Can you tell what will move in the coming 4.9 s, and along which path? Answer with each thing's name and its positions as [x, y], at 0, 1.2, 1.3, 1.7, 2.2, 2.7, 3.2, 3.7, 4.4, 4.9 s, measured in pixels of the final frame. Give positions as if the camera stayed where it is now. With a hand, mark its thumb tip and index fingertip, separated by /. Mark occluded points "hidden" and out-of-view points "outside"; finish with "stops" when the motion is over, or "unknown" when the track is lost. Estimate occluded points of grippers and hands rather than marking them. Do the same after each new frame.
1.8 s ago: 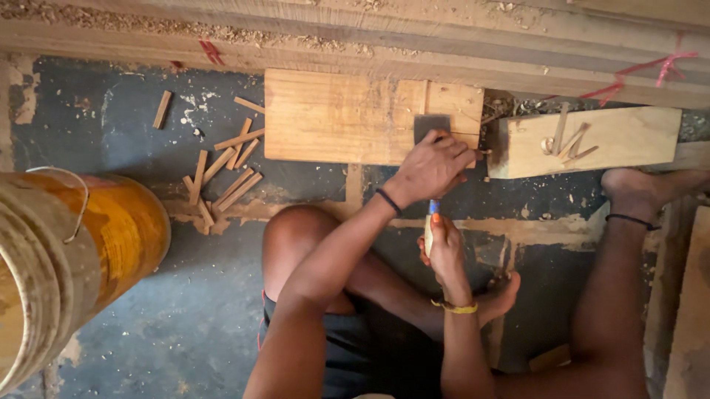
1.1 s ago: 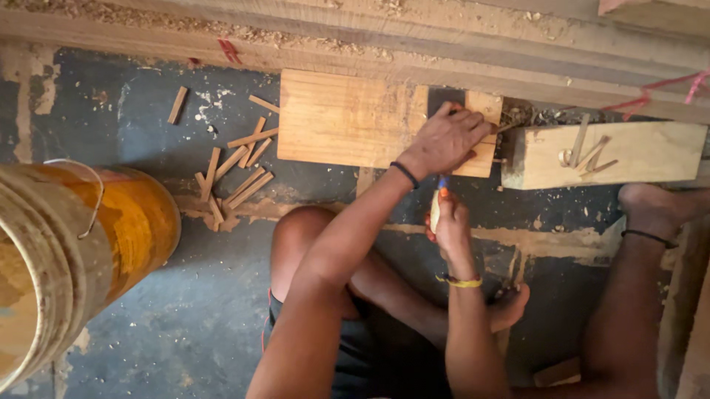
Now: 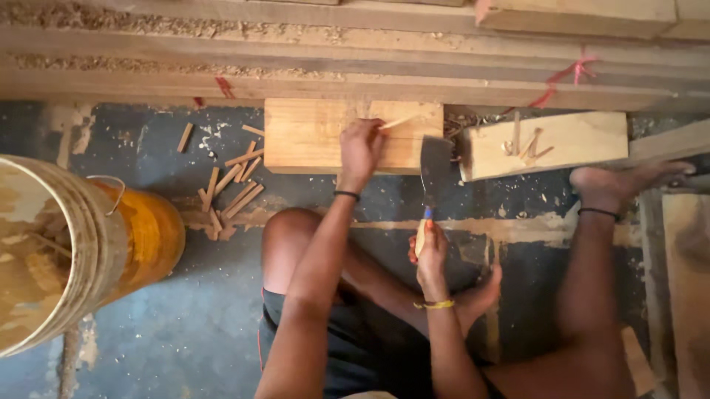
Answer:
wide metal scraper with wooden handle: [430, 196] [397, 200] [400, 203] [439, 231] [405, 219] [398, 217] [423, 217] stops
thin wooden stick: [399, 121] [524, 151] stops
thin wooden stick: [210, 190] [210, 190] [210, 190] [210, 190] [210, 190] [185, 197] [266, 170] [398, 133] [391, 121] [392, 128]
left hand: [384, 131]/[381, 123] [527, 146]/[522, 124] [505, 178]/[500, 163] [319, 230]/[314, 228] [213, 226]/[200, 215] [200, 204]/[193, 204] [277, 178]/[264, 180] [398, 140]/[386, 140] [396, 121]/[383, 135] [391, 127]/[378, 124]
right hand: [432, 220]/[421, 225] [407, 235]/[408, 226] [409, 231]/[407, 228] [414, 253]/[420, 257] [399, 249]/[404, 253] [394, 248]/[400, 253] [416, 244]/[417, 251] [422, 245]/[422, 253] [415, 245]/[415, 254] [428, 244]/[422, 248]

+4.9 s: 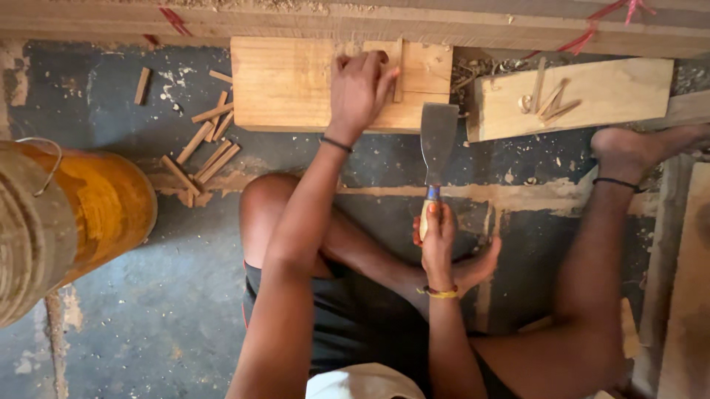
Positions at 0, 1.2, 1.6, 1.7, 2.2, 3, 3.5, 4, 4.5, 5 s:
wide metal scraper with wooden handle: [434, 174] [420, 175] [421, 176] [421, 175] [414, 172] [420, 125] [489, 134] [456, 162] [448, 173] [438, 182]
left hand: [397, 68]/[382, 64] [461, 177]/[438, 175] [460, 171]/[429, 169] [459, 172]/[431, 168] [447, 177]/[424, 171] [461, 120]/[439, 116] [457, 162]/[447, 150] [405, 118]/[402, 81] [401, 108]/[390, 89] [441, 149]/[432, 104]
right hand: [433, 206]/[426, 209] [430, 211]/[419, 219] [431, 211]/[420, 220] [429, 211]/[419, 219] [411, 210]/[403, 221] [421, 154]/[410, 163] [488, 167]/[464, 171] [459, 193]/[449, 198] [443, 203]/[437, 209] [443, 213]/[430, 216]

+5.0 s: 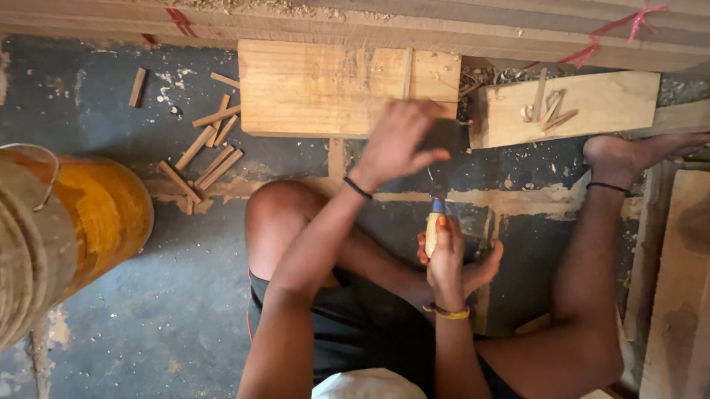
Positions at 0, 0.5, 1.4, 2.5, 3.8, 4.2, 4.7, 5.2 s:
wide metal scraper with wooden handle: [439, 186] [422, 183] [417, 186] [418, 182] [451, 163] [435, 186] [429, 185] [427, 183]
left hand: [449, 156]/[441, 110] [463, 188]/[436, 180] [458, 194]/[431, 179] [453, 182]/[435, 178] [493, 181]/[466, 168] [470, 199]/[448, 189] [465, 194]/[441, 185] [463, 192]/[436, 183]
right hand: [445, 217]/[431, 219] [432, 216]/[418, 223] [420, 220]/[411, 229] [420, 216]/[409, 224] [460, 189]/[439, 199] [444, 217]/[432, 222] [440, 215]/[430, 227] [436, 210]/[426, 222]

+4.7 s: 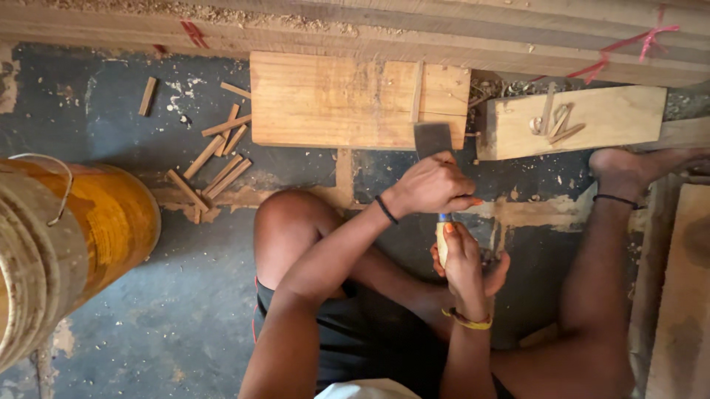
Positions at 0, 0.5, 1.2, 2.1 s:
wide metal scraper with wooden handle: [440, 195] [439, 193] [432, 188] [436, 138]
left hand: [477, 205]/[453, 196] [475, 203]/[448, 194] [468, 196]/[446, 188] [478, 137]/[464, 134]
right hand: [451, 225]/[440, 236] [446, 220]/[436, 232] [430, 220]/[419, 230] [436, 166]/[424, 176]

